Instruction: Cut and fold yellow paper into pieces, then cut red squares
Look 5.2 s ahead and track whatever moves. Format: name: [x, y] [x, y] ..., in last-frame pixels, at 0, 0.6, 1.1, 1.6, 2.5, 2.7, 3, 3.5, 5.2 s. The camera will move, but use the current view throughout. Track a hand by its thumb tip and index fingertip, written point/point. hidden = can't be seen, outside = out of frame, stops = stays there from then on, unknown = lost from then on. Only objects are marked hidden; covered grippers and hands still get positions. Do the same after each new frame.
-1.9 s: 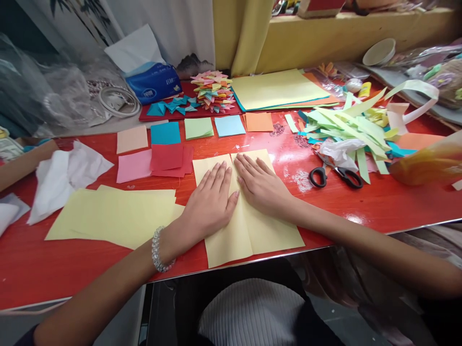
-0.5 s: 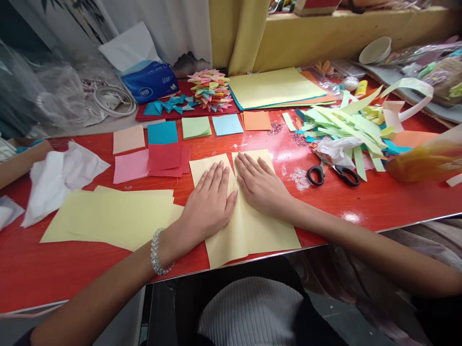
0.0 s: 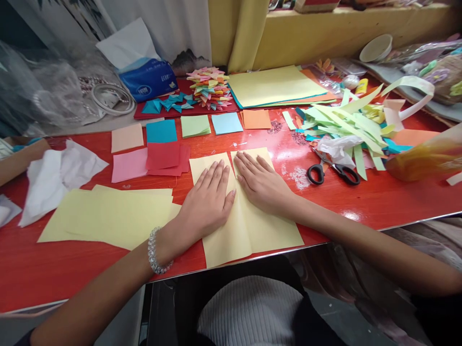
creased yellow paper sheet: [242, 210] [242, 211] [242, 211] [243, 211] [246, 207] [243, 203] [241, 204] [243, 205] [288, 182]
stack of yellow paper strips: [110, 216] [110, 216] [110, 216] [110, 216] [110, 216] [110, 216] [110, 216] [110, 216] [139, 222]

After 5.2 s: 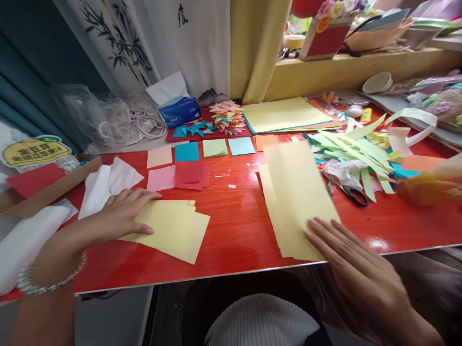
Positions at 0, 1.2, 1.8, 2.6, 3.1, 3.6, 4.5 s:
creased yellow paper sheet: [297, 200] [291, 212] [291, 212] [291, 212] [291, 212] [291, 212] hidden
stack of yellow paper strips: [167, 227] [137, 195] [260, 124] [377, 187] [356, 202] [314, 221] [298, 206]
left hand: [154, 217]/[160, 199] [127, 195]/[128, 179] [244, 145]/[238, 127] [266, 191]/[260, 195] [274, 221]/[280, 231] [275, 166]/[278, 171] [276, 173]/[274, 169]
right hand: [341, 265]/[321, 240] [311, 250]/[307, 221] [324, 225]/[318, 197] [382, 196]/[373, 179] [364, 203]/[354, 192] [323, 212]/[306, 190] [318, 198]/[321, 178]

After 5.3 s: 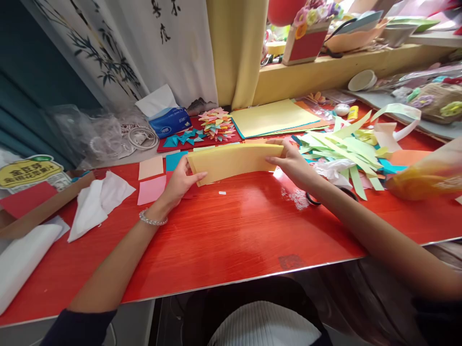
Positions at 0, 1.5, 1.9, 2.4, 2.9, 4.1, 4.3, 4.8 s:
stack of yellow paper strips: [235, 161] [235, 161] [234, 160] [236, 166] hidden [243, 168] stops
red paper square: [179, 182] [179, 182] [179, 182] [180, 182] [180, 182] [214, 186] [214, 187] [233, 212]
left hand: [209, 174]/[201, 157] [213, 173]/[207, 160] [214, 173]/[208, 160] [209, 177]/[210, 163] [188, 177]/[188, 171] [207, 173]/[199, 165] [209, 172]/[206, 178] [213, 179]/[209, 170]
right hand: [266, 158]/[266, 146] [266, 163]/[260, 148] [265, 164]/[259, 146] [267, 165]/[271, 164] unknown

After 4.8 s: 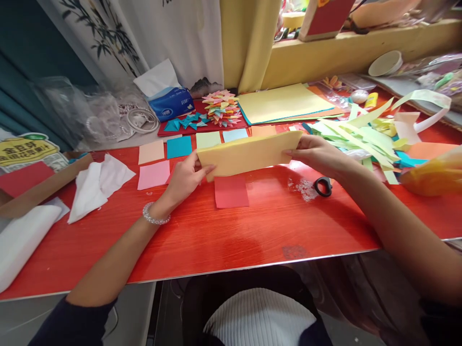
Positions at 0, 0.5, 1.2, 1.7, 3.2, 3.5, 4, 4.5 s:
stack of yellow paper strips: [249, 155] [250, 155] [252, 155] hidden [265, 172] [265, 172] [262, 163] [262, 150]
red paper square: [231, 191] [231, 191] [231, 191] [235, 181] [234, 185] [235, 185] [232, 171] [227, 164]
left hand: [217, 165]/[212, 156] [217, 165]/[212, 157] [218, 168]/[212, 173] [228, 183]/[218, 183] [233, 192]/[231, 174] [235, 191]/[229, 173] [226, 169]/[218, 161] [224, 172]/[222, 169]
right hand: [285, 153]/[274, 143] [282, 158]/[272, 150] [284, 152]/[287, 157] unknown

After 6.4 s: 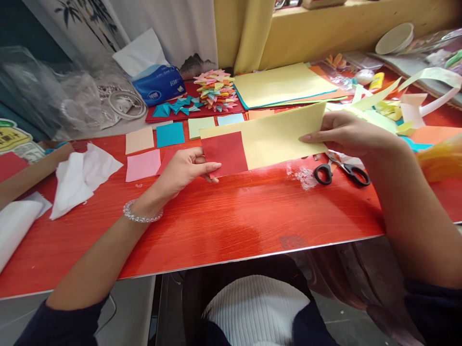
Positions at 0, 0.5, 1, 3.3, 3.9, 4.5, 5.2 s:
stack of yellow paper strips: [263, 138] [251, 108] [256, 104] [247, 140] [245, 143] [244, 142] [250, 144]
red paper square: [224, 155] [210, 137] [211, 134] [211, 150] [211, 152] [211, 152] [216, 156]
black-handled scissors: [337, 167] [337, 167] [339, 179] [314, 108] [305, 119] [303, 118] [305, 115]
left hand: [223, 166]/[214, 166] [208, 150]/[196, 152] [210, 150]/[193, 152] [210, 159]/[198, 159] [209, 160]/[206, 157] [209, 158]/[202, 161] [213, 163]/[197, 169]

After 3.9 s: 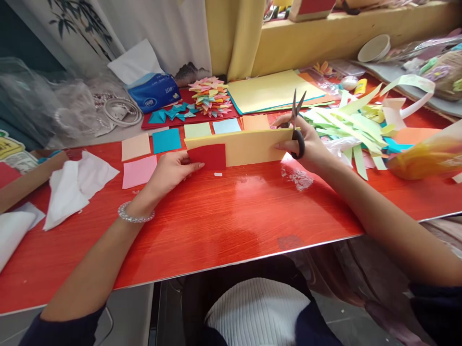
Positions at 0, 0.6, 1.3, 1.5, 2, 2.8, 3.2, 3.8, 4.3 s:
stack of yellow paper strips: [240, 148] [239, 147] [245, 149] [245, 148] [247, 143] [244, 146] [246, 149] stops
red paper square: [207, 158] [207, 157] [213, 161] [213, 161] [213, 153] [212, 158] [215, 160] stops
left hand: [206, 165]/[203, 162] [206, 163]/[199, 167] [210, 168]/[194, 174] [210, 167]/[194, 173] [210, 162]/[205, 163] [207, 165]/[204, 164] [211, 169]/[206, 173] [213, 173]/[204, 179] [214, 173]/[203, 176]
right hand: [275, 146]/[277, 130] [275, 144]/[276, 131] [278, 144]/[278, 129] [279, 143]/[278, 129] [281, 138]/[295, 130] [279, 146]/[281, 129] [279, 146]/[281, 133] [284, 146]/[282, 132] [283, 145]/[284, 132]

